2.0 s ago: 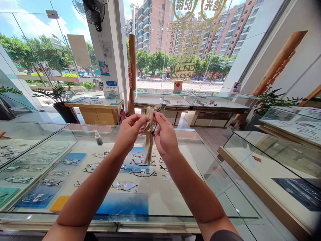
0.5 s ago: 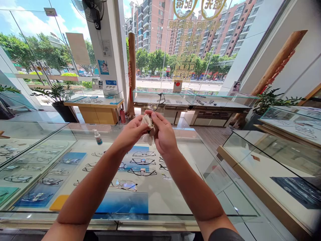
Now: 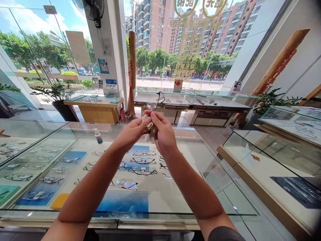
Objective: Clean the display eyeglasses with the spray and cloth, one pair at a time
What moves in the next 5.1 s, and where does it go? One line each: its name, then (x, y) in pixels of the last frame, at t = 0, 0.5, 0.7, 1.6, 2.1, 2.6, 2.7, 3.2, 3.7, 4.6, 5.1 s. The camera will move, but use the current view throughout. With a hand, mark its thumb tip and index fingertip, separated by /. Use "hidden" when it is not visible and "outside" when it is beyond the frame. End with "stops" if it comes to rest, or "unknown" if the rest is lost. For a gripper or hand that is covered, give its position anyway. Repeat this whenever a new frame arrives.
black half-rim eyeglasses: (154, 112) (154, 112) (154, 112) (156, 114) (153, 114) (151, 119) (149, 119) (149, 123) stops
beige cleaning cloth: (149, 125) (147, 124) (148, 125) (152, 128) (146, 123) (143, 117) (143, 118) (144, 122) (144, 121) (146, 125) (145, 128)
left hand: (153, 117)/(153, 126) (158, 119)/(152, 126) (153, 115)/(149, 127) (149, 114)/(151, 123) (146, 112)/(150, 119) (134, 104)/(144, 113) (134, 104)/(146, 113) (145, 117)/(146, 115) (149, 119)/(146, 117) (140, 108)/(139, 120) (151, 120)/(144, 120)
right hand: (150, 111)/(147, 113) (152, 111)/(146, 111) (152, 111)/(146, 111) (157, 111)/(157, 115) (153, 115)/(154, 118) (151, 118)/(153, 122) (148, 119)/(150, 124) (147, 122)/(151, 126) (146, 125)/(152, 129) (147, 126)/(151, 130) (147, 128)/(154, 132)

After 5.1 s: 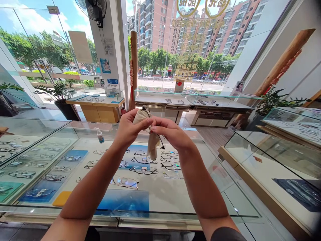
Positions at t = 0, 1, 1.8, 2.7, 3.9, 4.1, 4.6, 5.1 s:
black half-rim eyeglasses: (151, 124) (148, 124) (157, 115) (156, 117) (157, 125) (159, 122) (153, 106) (155, 103)
beige cleaning cloth: (147, 127) (144, 126) (131, 134) (133, 130) (132, 123) (131, 122) (113, 119) (119, 121)
left hand: (154, 119)/(146, 119) (136, 101)/(137, 115) (136, 124)/(130, 108) (140, 128)/(129, 112) (155, 137)/(147, 115) (153, 129)/(142, 111) (138, 119)/(120, 96) (144, 112)/(125, 96)
right hand: (149, 127)/(156, 132) (147, 123)/(153, 129) (160, 113)/(163, 120) (162, 116)/(165, 123) (159, 124)/(163, 131) (161, 122)/(163, 124) (166, 121)/(178, 102) (167, 115)/(181, 95)

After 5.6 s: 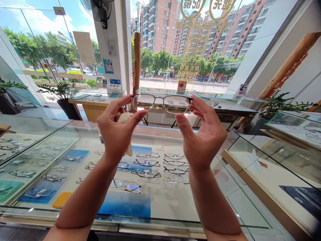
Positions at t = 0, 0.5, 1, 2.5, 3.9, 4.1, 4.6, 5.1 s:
left hand: (148, 110)/(133, 96) (147, 110)/(135, 97) (148, 111)/(135, 97) (148, 111)/(130, 95) (149, 113)/(130, 92) (149, 113)/(129, 91) (150, 114)/(125, 94) (152, 117)/(126, 99)
right hand: (175, 115)/(190, 96) (176, 114)/(190, 95) (177, 115)/(190, 96) (175, 115)/(186, 98) (171, 120)/(188, 98) (171, 120)/(187, 98) (173, 119)/(184, 96) (172, 117)/(179, 96)

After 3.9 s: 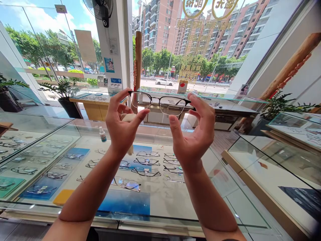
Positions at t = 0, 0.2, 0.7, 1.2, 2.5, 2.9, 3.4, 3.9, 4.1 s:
black half-rim eyeglasses: (156, 102) (156, 102) (157, 102) (159, 105) (158, 103) (155, 104) (161, 107) stops
left hand: (150, 112)/(131, 90) (150, 112)/(131, 90) (151, 113)/(126, 93) (153, 116)/(128, 98) (151, 113)/(130, 94) (148, 110)/(129, 92) (153, 115)/(131, 98) (154, 118)/(134, 98) (154, 117)/(134, 97)
right hand: (171, 119)/(189, 97) (171, 119)/(188, 97) (174, 118)/(185, 95) (173, 116)/(180, 95) (182, 109)/(178, 98) (186, 113)/(183, 101) (191, 109)/(186, 101) stops

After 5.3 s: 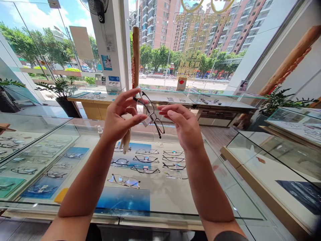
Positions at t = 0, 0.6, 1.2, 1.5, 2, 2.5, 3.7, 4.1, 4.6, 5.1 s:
black half-rim eyeglasses: (151, 114) (159, 113) (150, 110) (136, 121) (116, 156) (116, 157) (121, 133) (154, 114) (154, 113) (151, 111)
beige cleaning cloth: (125, 138) (128, 139) (129, 156) (107, 156) hidden hidden (102, 151) (138, 148) (132, 148) (127, 149)
left hand: (148, 117)/(140, 90) (146, 110)/(140, 93) (157, 117)/(151, 120) (135, 126)/(131, 128) (111, 150)/(109, 154) (115, 154)/(111, 157) (121, 133)/(119, 135) (153, 114)/(148, 119) (155, 115)/(150, 118) (149, 113)/(147, 117)
right hand: (167, 112)/(163, 111) (160, 113)/(159, 115) (149, 123)/(149, 119) (159, 121)/(161, 132) (167, 117)/(172, 135) (163, 119)/(172, 134) (165, 117)/(171, 129) (164, 116)/(167, 129) (157, 118)/(157, 121) (175, 111)/(176, 106)

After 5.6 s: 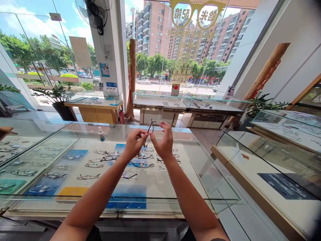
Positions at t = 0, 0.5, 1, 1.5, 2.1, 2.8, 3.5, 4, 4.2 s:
black half-rim eyeglasses: (151, 130) (142, 129) (146, 133) (146, 134) (155, 132) (154, 133) (154, 133) (146, 140) (143, 141)
beige cleaning cloth: (139, 153) (137, 152) (137, 152) (137, 153) (108, 141) (101, 144) (93, 147) stops
small spray bottle: (101, 134) (101, 134) (101, 134) (101, 134) (101, 134) (101, 134) (125, 133) (131, 139) (132, 141)
left hand: (148, 134)/(147, 136) (142, 131)/(141, 134) (146, 134)/(145, 137) (147, 134)/(145, 138) (105, 125)/(106, 116) (108, 137)/(102, 136) (122, 123)/(128, 134) (132, 130)/(133, 141) (134, 132)/(134, 143)
right hand: (152, 133)/(158, 125) (158, 138)/(158, 127) (146, 141)/(147, 133) (143, 141)/(143, 137) (152, 136)/(150, 133) (150, 136)/(148, 135) (153, 135)/(150, 137) (144, 141)/(142, 145) (141, 143)/(139, 147)

